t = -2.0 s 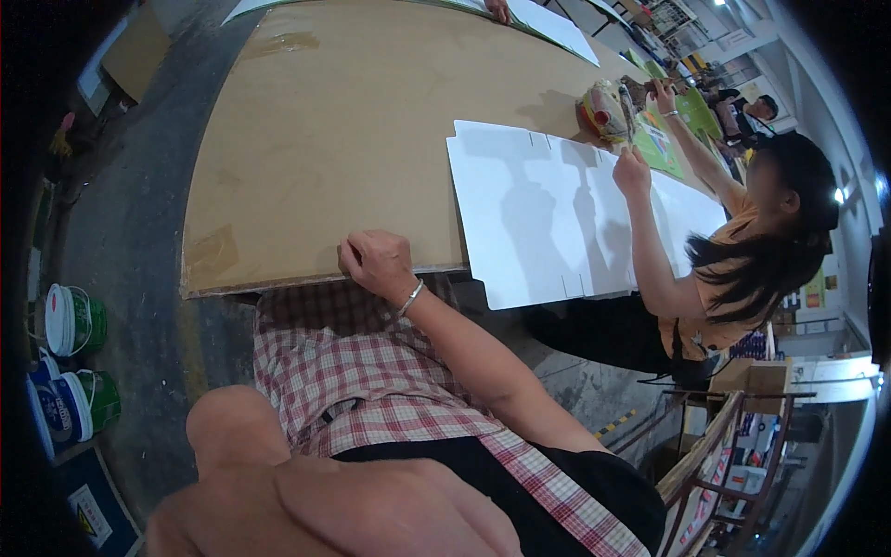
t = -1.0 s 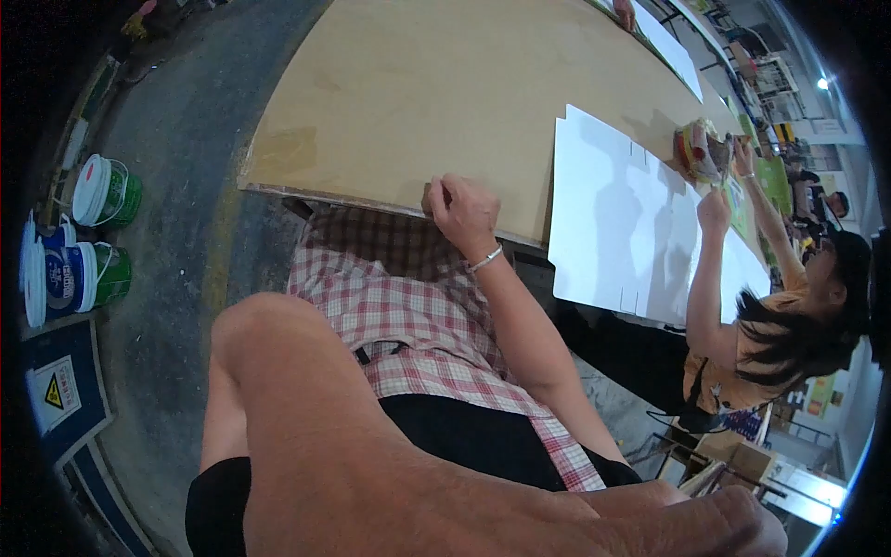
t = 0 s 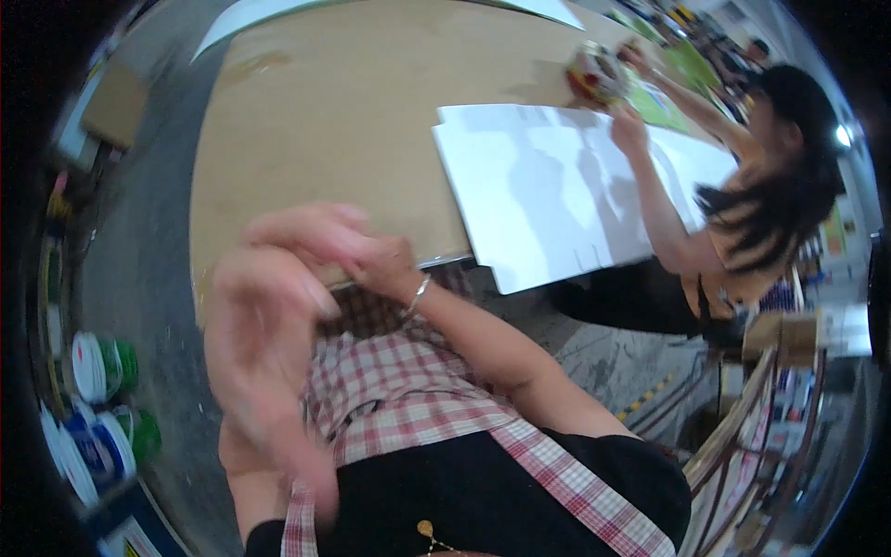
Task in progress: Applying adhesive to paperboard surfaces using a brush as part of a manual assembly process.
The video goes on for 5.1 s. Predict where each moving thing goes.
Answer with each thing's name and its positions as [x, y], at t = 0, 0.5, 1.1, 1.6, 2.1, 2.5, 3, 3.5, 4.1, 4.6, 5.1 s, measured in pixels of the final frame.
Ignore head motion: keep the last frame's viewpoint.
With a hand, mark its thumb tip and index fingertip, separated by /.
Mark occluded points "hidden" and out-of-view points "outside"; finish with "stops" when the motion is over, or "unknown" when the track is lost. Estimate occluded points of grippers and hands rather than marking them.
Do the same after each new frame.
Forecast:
left hand: [328, 435]/[306, 301] [289, 220]/[293, 223] [308, 221]/[308, 236] [311, 224]/[309, 227] [300, 222]/[299, 226] stops

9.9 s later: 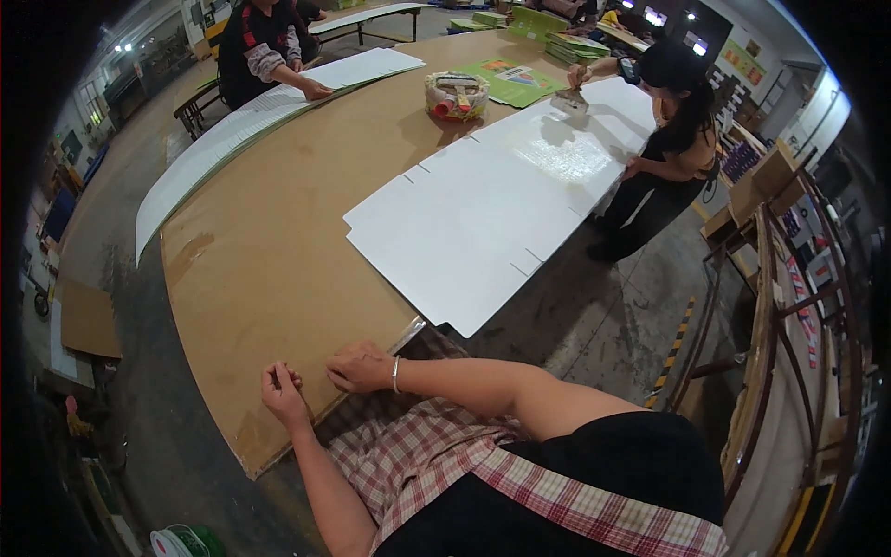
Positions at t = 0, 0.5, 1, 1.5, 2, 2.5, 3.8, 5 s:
left hand: [277, 363]/[286, 366] [282, 358]/[293, 360] [291, 357]/[300, 359] [282, 365]/[273, 363] [215, 393]/[214, 411] [208, 397]/[225, 410] stops

